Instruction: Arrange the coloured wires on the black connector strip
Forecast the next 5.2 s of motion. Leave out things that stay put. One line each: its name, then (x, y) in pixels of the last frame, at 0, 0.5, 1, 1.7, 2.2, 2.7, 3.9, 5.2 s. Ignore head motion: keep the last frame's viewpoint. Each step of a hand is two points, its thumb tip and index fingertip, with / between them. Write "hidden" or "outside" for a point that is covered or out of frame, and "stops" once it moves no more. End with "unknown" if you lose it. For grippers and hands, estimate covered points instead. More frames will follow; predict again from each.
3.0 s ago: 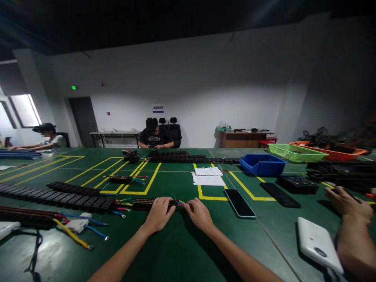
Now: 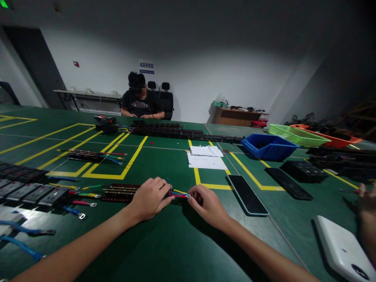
left hand: (174, 197)/(171, 190) (174, 199)/(171, 189) (171, 194)/(171, 185) (169, 195)/(166, 187) (167, 193)/(168, 186) (170, 192)/(171, 189) stops
right hand: (190, 197)/(189, 197) (194, 197)/(193, 196) (192, 203)/(186, 203) (193, 199)/(191, 204) (191, 196)/(188, 197) (192, 197)/(191, 201) (193, 196)/(190, 192) (191, 196)/(187, 195)

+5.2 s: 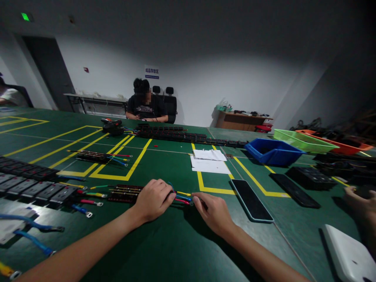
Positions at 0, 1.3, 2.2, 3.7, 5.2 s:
right hand: (195, 199)/(191, 198) (191, 200)/(190, 200) (194, 199)/(200, 212) (195, 200)/(197, 212) (195, 201)/(202, 216)

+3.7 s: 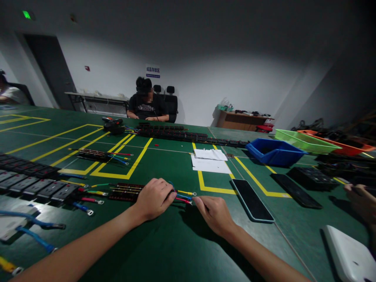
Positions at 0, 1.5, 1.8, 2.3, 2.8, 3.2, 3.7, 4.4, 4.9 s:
right hand: (196, 199)/(198, 211) (196, 200)/(203, 215) (196, 197)/(195, 204) (194, 199)/(190, 200) (195, 199)/(191, 195) (195, 198)/(191, 194) (196, 197)/(192, 195) (200, 194)/(197, 191) (196, 199)/(191, 198)

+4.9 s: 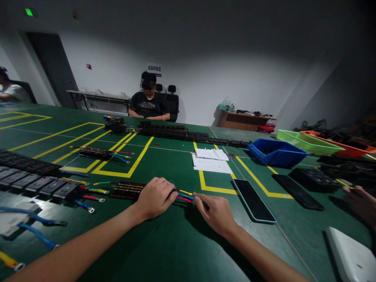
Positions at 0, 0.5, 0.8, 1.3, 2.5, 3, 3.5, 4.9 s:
right hand: (197, 198)/(192, 197) (197, 198)/(197, 208) (197, 198)/(201, 211) (196, 196)/(199, 207) (197, 198)/(192, 196) (199, 198)/(198, 206) (197, 197)/(194, 199) (193, 203)/(193, 191)

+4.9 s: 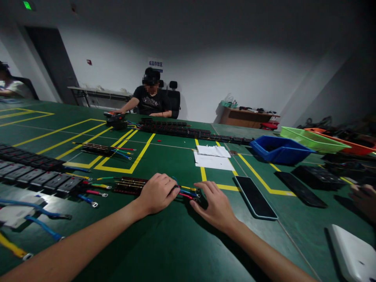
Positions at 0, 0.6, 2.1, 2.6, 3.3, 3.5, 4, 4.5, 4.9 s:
left hand: (179, 189)/(176, 189) (179, 190)/(175, 189) (180, 191)/(176, 189) (182, 196)/(176, 189) (182, 195)/(175, 187) (182, 194)/(176, 186) (179, 191)/(172, 184) (176, 190)/(174, 182) (175, 189)/(174, 182)
right hand: (194, 199)/(195, 187) (197, 198)/(191, 195) (202, 193)/(195, 190) (200, 193)/(193, 190) (199, 191)/(197, 188) (199, 187)/(199, 191) (195, 181)/(199, 193) (191, 174)/(196, 181) (191, 175)/(195, 183)

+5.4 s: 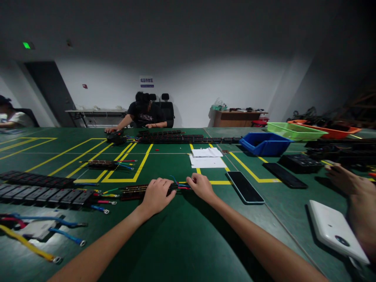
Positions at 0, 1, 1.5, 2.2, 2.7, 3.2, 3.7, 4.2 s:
right hand: (188, 177)/(193, 184) (190, 175)/(192, 185) (189, 175)/(191, 186) (193, 171)/(195, 178) (198, 170)/(196, 179) (198, 179)/(198, 182) stops

